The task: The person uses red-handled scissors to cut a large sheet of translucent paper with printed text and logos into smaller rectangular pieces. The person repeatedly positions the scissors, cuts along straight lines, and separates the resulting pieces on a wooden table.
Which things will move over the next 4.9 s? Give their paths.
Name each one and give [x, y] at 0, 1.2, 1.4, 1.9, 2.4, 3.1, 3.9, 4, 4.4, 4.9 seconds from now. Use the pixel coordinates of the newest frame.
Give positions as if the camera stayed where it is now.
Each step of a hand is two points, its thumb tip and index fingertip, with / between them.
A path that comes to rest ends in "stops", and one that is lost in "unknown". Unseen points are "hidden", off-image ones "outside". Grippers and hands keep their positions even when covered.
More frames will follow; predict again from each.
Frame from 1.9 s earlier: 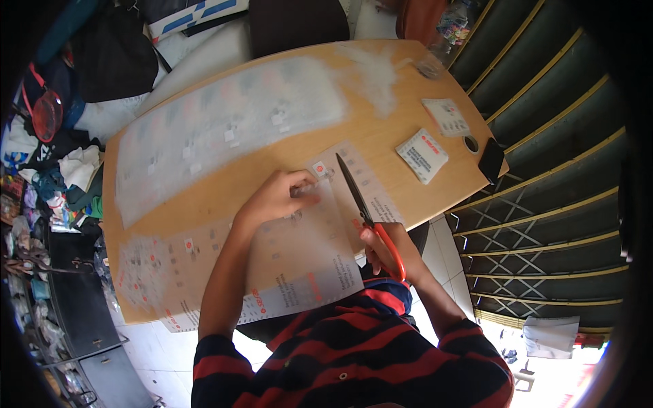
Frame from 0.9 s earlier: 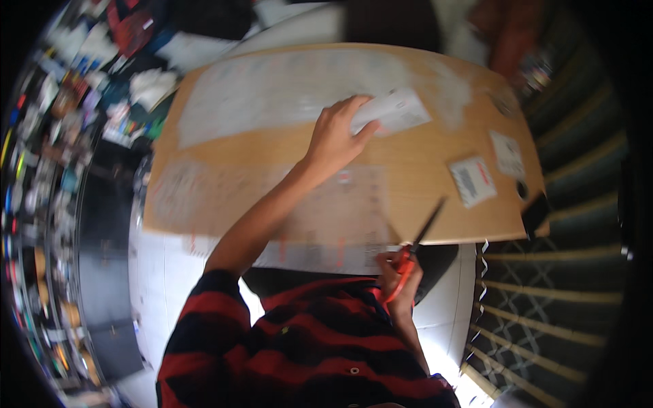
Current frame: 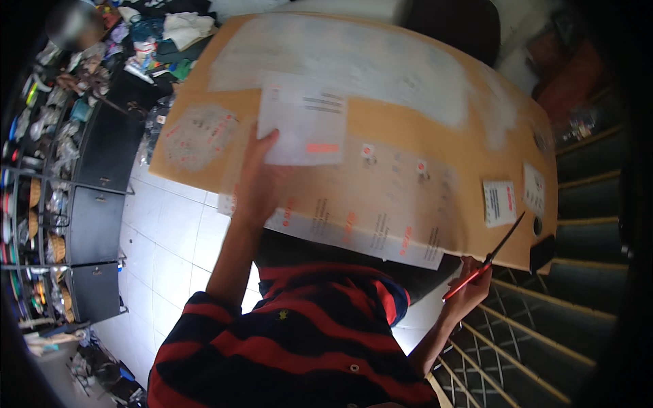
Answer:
red-handled scissors: [486, 264] [440, 237] [436, 236] [433, 237] [439, 240] [395, 280] [391, 269] stops
translucent printed paper piece: [303, 120] [412, 148] [409, 153] [419, 153] [415, 160] [392, 183] [381, 190] stops
left hand: [271, 129]/[279, 113] [385, 185]/[401, 167] [380, 176]/[424, 144] [402, 169]/[427, 140] [423, 143]/[416, 130] [403, 159]/[396, 157] [406, 176]/[401, 169] stops
right hand: [470, 256]/[472, 258] [426, 238]/[420, 235] [423, 240]/[418, 234] [420, 242]/[416, 233] [430, 246]/[420, 238] [384, 293]/[386, 298] [377, 282]/[385, 286] stops

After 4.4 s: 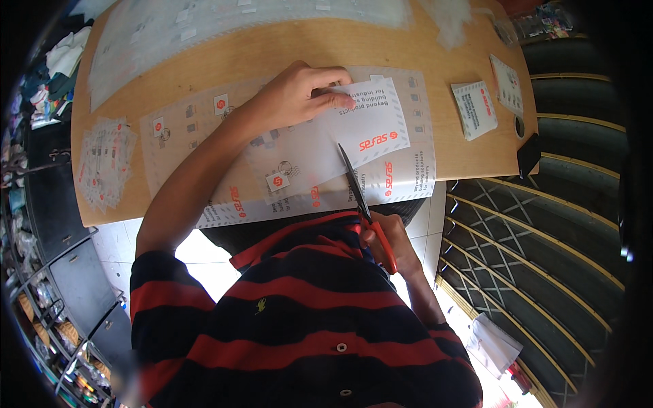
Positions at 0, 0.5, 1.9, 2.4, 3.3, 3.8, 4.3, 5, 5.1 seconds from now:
red-handled scissors: [367, 214] [365, 214] [363, 210] [363, 207] [363, 205] [362, 202] [419, 206] [422, 186] [428, 191]
translucent printed paper piece: [324, 138] [325, 139] [326, 154] [318, 160] [308, 170] [304, 168] [306, 132] [353, 144] [367, 151]
left hand: [353, 105]/[346, 97] [353, 107]/[346, 98] [349, 115]/[342, 111] [332, 119]/[346, 116] [325, 135]/[335, 123] [325, 129]/[324, 127] [317, 82]/[321, 61] [345, 175]/[357, 164] [333, 163]/[342, 153]
right hand: [354, 234]/[365, 235] [354, 234]/[364, 234] [348, 226]/[362, 233] [350, 222]/[360, 229] [351, 218]/[361, 231] [345, 213]/[357, 232] [405, 204]/[384, 219] [389, 186]/[390, 194] [392, 189]/[393, 193]

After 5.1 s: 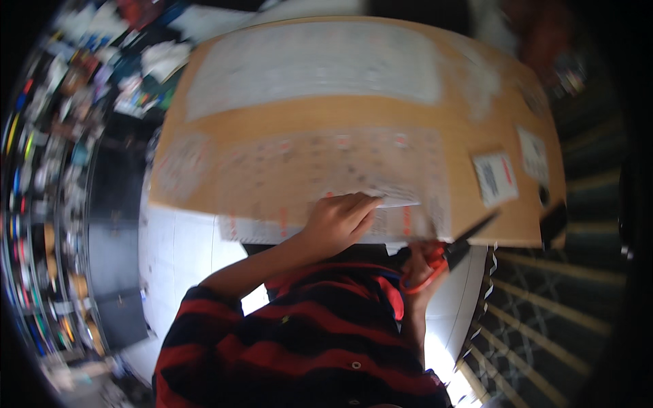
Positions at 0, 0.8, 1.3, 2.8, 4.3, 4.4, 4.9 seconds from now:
red-handled scissors: [447, 251] [447, 262] [420, 288] [406, 281] [403, 258] [402, 256] [400, 250]
large translucent printed sheet: [332, 182] [332, 182] [344, 187] [346, 197] [344, 201] stops
translucent printed paper piece: [388, 198] [185, 168] [189, 163] stops
left hand: [366, 210]/[374, 203] [171, 158]/[155, 151] [377, 241]/[390, 218] [383, 252]/[393, 243] [382, 258]/[390, 252] [380, 256]/[388, 251] [375, 257]/[384, 252]
right hand: [415, 245]/[417, 250] [444, 263]/[421, 271] [413, 294]/[400, 305] [401, 283]/[393, 311] [399, 255]/[397, 295] [399, 254]/[395, 293] [397, 247]/[393, 285]

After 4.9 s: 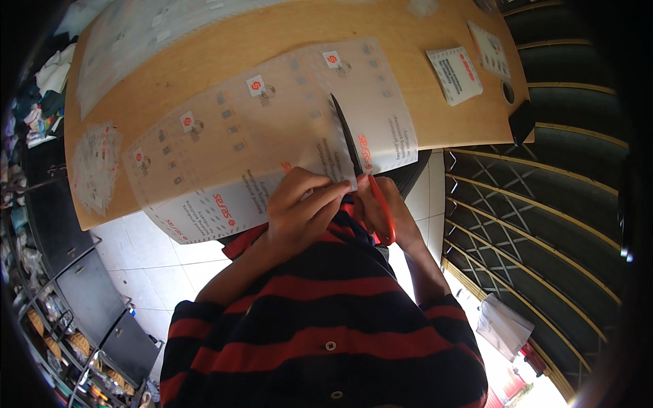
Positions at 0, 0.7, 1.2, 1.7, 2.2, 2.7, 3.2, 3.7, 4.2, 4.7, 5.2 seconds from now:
red-handled scissors: [361, 173] [355, 162] [350, 158] [352, 156] [352, 155] [354, 152] [356, 137] [348, 115] [420, 128] [435, 174] [369, 200]
large translucent printed sheet: [270, 138] [266, 150] [263, 158] [255, 167] [233, 180] [231, 186] [229, 189] [233, 166] [223, 127] [233, 127] [233, 127]
translucent printed paper piece: hidden hidden hidden hidden [363, 118] [369, 117] [369, 117] [369, 117] [369, 117] [390, 106] [346, 139]
right hand: [358, 172]/[364, 215] [351, 156]/[360, 206] [347, 151]/[356, 200] [347, 149]/[356, 196] [347, 148]/[362, 198] [353, 145]/[354, 187] [356, 114]/[350, 164] [345, 89]/[356, 147] [432, 123]/[402, 174] [454, 192]/[408, 203] [370, 223]/[357, 227]

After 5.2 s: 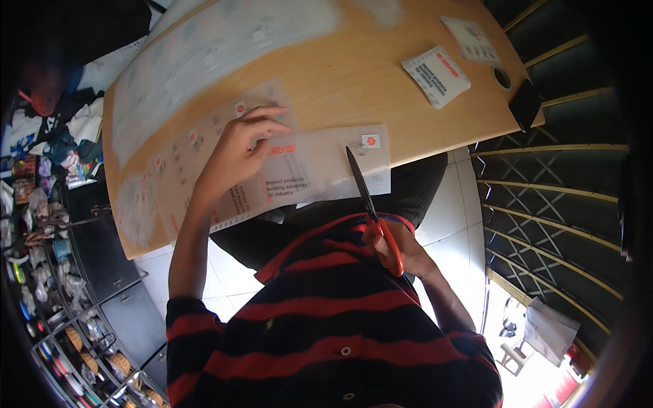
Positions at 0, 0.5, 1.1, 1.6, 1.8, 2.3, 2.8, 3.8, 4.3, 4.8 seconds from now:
red-handled scissors: [374, 217] [376, 212] [371, 224] [374, 215] [373, 206] [380, 214] [376, 200] [375, 199] [373, 194] [373, 191]
translucent printed paper piece: [326, 165] [323, 161] [319, 141] [328, 112] [325, 123] [322, 115] [321, 117] [319, 120] [318, 124] [311, 131]
left hand: [269, 144]/[284, 132] [301, 158]/[301, 127] [305, 131]/[305, 109] [316, 100]/[319, 90] [320, 108]/[324, 99] [326, 105]/[325, 104] [328, 110]/[325, 108] [330, 109]/[325, 106] [331, 114]/[329, 108] [332, 118]/[329, 114]
right hand: [374, 238]/[370, 245] [377, 229]/[367, 231] [370, 251]/[366, 240] [366, 240]/[372, 226] [365, 229]/[371, 221] [378, 239]/[387, 237] [368, 215]/[380, 225] [370, 213]/[385, 230] [362, 209]/[377, 221] [360, 206]/[379, 220]

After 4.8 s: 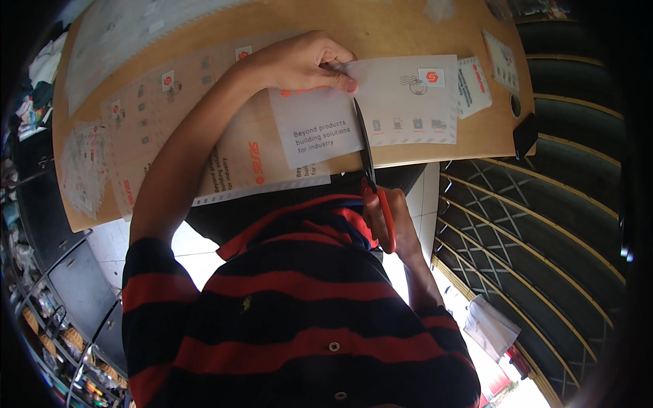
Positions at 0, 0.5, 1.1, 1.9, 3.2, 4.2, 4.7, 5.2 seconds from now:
red-handled scissors: [372, 181] [371, 175] [370, 174] [374, 173] [382, 188] [429, 192] [383, 186] [383, 203]
large translucent printed sheet: [216, 135] [216, 135] [216, 135] [216, 135] [216, 135] [216, 135] [216, 135] [255, 114]
translucent printed paper piece: [352, 110] [350, 114] [345, 117] [326, 130] [335, 118] [343, 105] [77, 177] [80, 178]
small translucent paper piece with stamp logo: hidden hidden [408, 111] [399, 115] [399, 115] [362, 71] hidden hidden
left hand: [358, 95]/[348, 87] [369, 79]/[361, 83] [370, 81]/[358, 87] [348, 87]/[341, 86] [341, 70]/[333, 74] [310, 92]/[309, 68] [80, 180]/[57, 177] [304, 150]/[280, 99]
right hand: [358, 196]/[370, 211] [358, 190]/[370, 207] [357, 187]/[369, 209] [366, 183]/[371, 211] [370, 194]/[370, 216] [428, 202]/[398, 214] [375, 201]/[368, 210] [378, 233]/[368, 228]

